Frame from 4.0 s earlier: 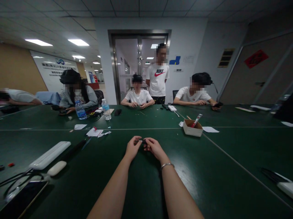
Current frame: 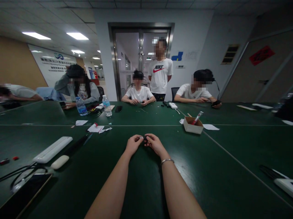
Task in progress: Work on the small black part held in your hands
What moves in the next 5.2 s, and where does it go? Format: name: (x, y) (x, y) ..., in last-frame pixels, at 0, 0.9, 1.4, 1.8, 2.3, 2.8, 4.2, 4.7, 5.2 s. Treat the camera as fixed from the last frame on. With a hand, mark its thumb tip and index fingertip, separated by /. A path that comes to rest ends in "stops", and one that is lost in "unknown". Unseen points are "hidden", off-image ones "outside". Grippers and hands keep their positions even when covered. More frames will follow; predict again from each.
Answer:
left hand: (143, 138)/(143, 138) (139, 135)/(140, 135) (142, 137)/(142, 137) (142, 137)/(143, 138) (141, 136)/(142, 139) (141, 134)/(140, 143) (143, 138)/(143, 137) stops

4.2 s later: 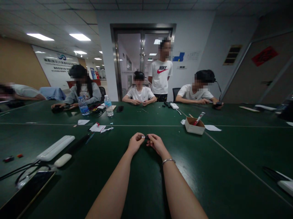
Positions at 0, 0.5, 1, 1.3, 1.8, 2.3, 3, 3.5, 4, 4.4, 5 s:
left hand: (145, 138)/(144, 137) (145, 138)/(145, 136) (144, 136)/(144, 138) (143, 135)/(142, 141) (142, 134)/(141, 142) (142, 135)/(142, 141) (143, 136)/(143, 135) stops

